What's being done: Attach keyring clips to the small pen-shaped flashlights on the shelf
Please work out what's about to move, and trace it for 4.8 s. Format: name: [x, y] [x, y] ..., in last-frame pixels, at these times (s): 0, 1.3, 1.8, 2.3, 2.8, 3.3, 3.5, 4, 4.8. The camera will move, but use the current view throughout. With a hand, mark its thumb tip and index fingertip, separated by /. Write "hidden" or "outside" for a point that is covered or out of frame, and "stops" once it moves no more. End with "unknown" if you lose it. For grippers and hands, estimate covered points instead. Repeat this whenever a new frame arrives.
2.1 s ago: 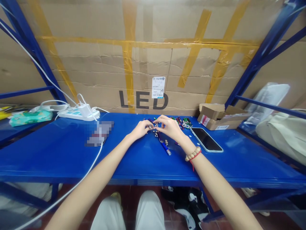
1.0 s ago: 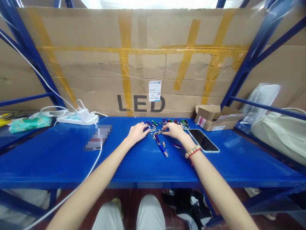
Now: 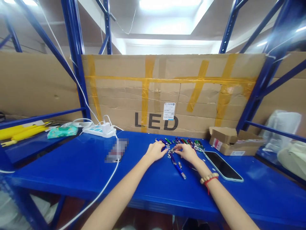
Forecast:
blue pen-shaped flashlight: [164, 148] [165, 142] [165, 143] [162, 143] [169, 143] [171, 145] [168, 144] [167, 145] [163, 144]
left hand: [168, 149]/[165, 150] [167, 141]/[169, 143] [166, 144]/[169, 144] [166, 142]/[164, 144] [172, 143]/[174, 144] [173, 145]/[173, 146] [170, 145]/[170, 145] [170, 146]/[169, 147] [167, 143]/[164, 145]
right hand: [176, 151]/[174, 149] [173, 141]/[170, 140] [169, 144]/[167, 144] [176, 148]/[173, 147] [175, 150]/[174, 150] [175, 150]/[173, 149] [173, 142]/[171, 142] [170, 144]/[169, 143] [173, 150]/[171, 149]

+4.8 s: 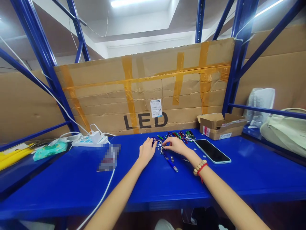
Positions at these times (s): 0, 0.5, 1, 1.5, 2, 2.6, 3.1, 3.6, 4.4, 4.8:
blue pen-shaped flashlight: [153, 142] [155, 145] [158, 143] [158, 144] [158, 143] [160, 146] [160, 143] [155, 142] [145, 138] [147, 139]
left hand: [157, 141]/[155, 143] [158, 143]/[156, 146] [160, 144]/[161, 143] [160, 145]/[162, 143] [159, 144]/[161, 143] [161, 147]/[162, 146] [160, 145]/[160, 145] [157, 143]/[156, 142] [147, 135]/[147, 141] [150, 137]/[149, 139]
right hand: [164, 147]/[163, 145] [165, 147]/[163, 146] [160, 139]/[160, 139] [159, 142]/[161, 143] [159, 141]/[161, 144] [161, 144]/[164, 147] [159, 142]/[165, 147] [161, 139]/[164, 142] [164, 152]/[163, 149] [161, 153]/[160, 153]

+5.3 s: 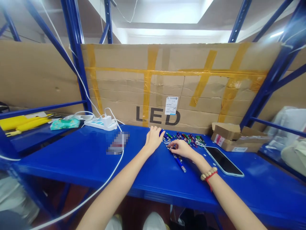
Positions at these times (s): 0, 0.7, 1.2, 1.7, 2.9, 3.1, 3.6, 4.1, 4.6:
blue pen-shaped flashlight: [161, 132] [164, 137] [169, 142] [169, 141] [168, 139] [169, 139] [172, 138] [163, 133] [157, 131]
left hand: [164, 132]/[162, 133] [166, 138]/[164, 138] [172, 145]/[169, 143] [171, 143]/[169, 142] [170, 140]/[171, 142] [170, 140]/[171, 142] [171, 139]/[173, 138] [167, 133]/[166, 132] [159, 130]/[156, 134]
right hand: [171, 150]/[168, 148] [173, 145]/[170, 144] [173, 142]/[172, 141] [176, 139]/[176, 137] [172, 138]/[171, 138] [172, 138]/[173, 142] [174, 136]/[179, 144] [189, 128]/[187, 136] [189, 141]/[186, 140]

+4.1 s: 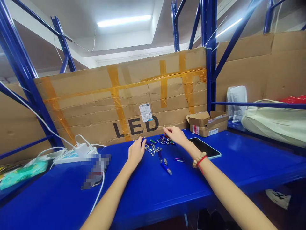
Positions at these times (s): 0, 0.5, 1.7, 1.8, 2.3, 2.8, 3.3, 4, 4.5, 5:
blue pen-shaped flashlight: [142, 142] [136, 142] [142, 143] [143, 144] [142, 144] [145, 143] [146, 144] stops
left hand: [145, 140]/[145, 140] [138, 141]/[137, 145] [147, 139]/[146, 144] [148, 141]/[147, 144] [149, 145]/[145, 146] [147, 145]/[147, 146] [148, 145]/[148, 145] [149, 146]/[150, 146] [148, 145]/[149, 146] [146, 146]/[147, 152]
right hand: [163, 129]/[165, 137] [169, 141]/[167, 140] [152, 144]/[154, 146] [150, 147]/[152, 147] [151, 145]/[151, 142] [149, 150]/[149, 148] [150, 151]/[151, 151] [152, 154]/[157, 156] [150, 151]/[156, 155] [149, 144]/[151, 147]

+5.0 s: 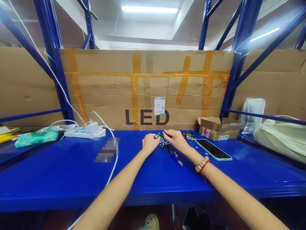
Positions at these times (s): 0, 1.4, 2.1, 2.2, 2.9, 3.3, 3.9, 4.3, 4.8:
blue pen-shaped flashlight with silver tip: [177, 160] [177, 160] [177, 160] [177, 160] [176, 153] [169, 146] [159, 136] stops
left hand: [159, 136]/[158, 142] [154, 138]/[153, 140] [156, 143]/[155, 146] [159, 141]/[157, 143] [179, 156]/[172, 153] [169, 145]/[168, 144] [160, 136]/[161, 134] unknown
right hand: [164, 134]/[164, 137] [166, 131]/[164, 131] [187, 135]/[183, 132] [186, 135]/[183, 134] [177, 144]/[188, 147] [169, 145]/[178, 148] [168, 146]/[170, 146] [171, 149]/[170, 147] [170, 145]/[169, 144]

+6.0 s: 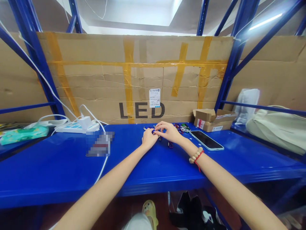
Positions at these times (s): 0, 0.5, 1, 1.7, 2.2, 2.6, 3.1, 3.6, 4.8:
blue pen-shaped flashlight with silver tip: [153, 132] [149, 130] [150, 130] [155, 131] [154, 131] [153, 131] [147, 130] [149, 130] [152, 131]
left hand: [156, 134]/[158, 134] [153, 131]/[151, 133] [154, 131]/[152, 133] [159, 134]/[158, 136] [159, 133]/[160, 135] [156, 134]/[157, 136] [151, 130]/[150, 132] [153, 131]/[151, 133] [156, 130]/[155, 135]
right hand: [155, 132]/[155, 132] [164, 136]/[167, 135] [170, 137]/[167, 135] [158, 128]/[156, 124] [157, 129]/[155, 127] [157, 132]/[154, 131] [157, 135]/[154, 132] [156, 139]/[155, 137] [156, 127]/[157, 127]

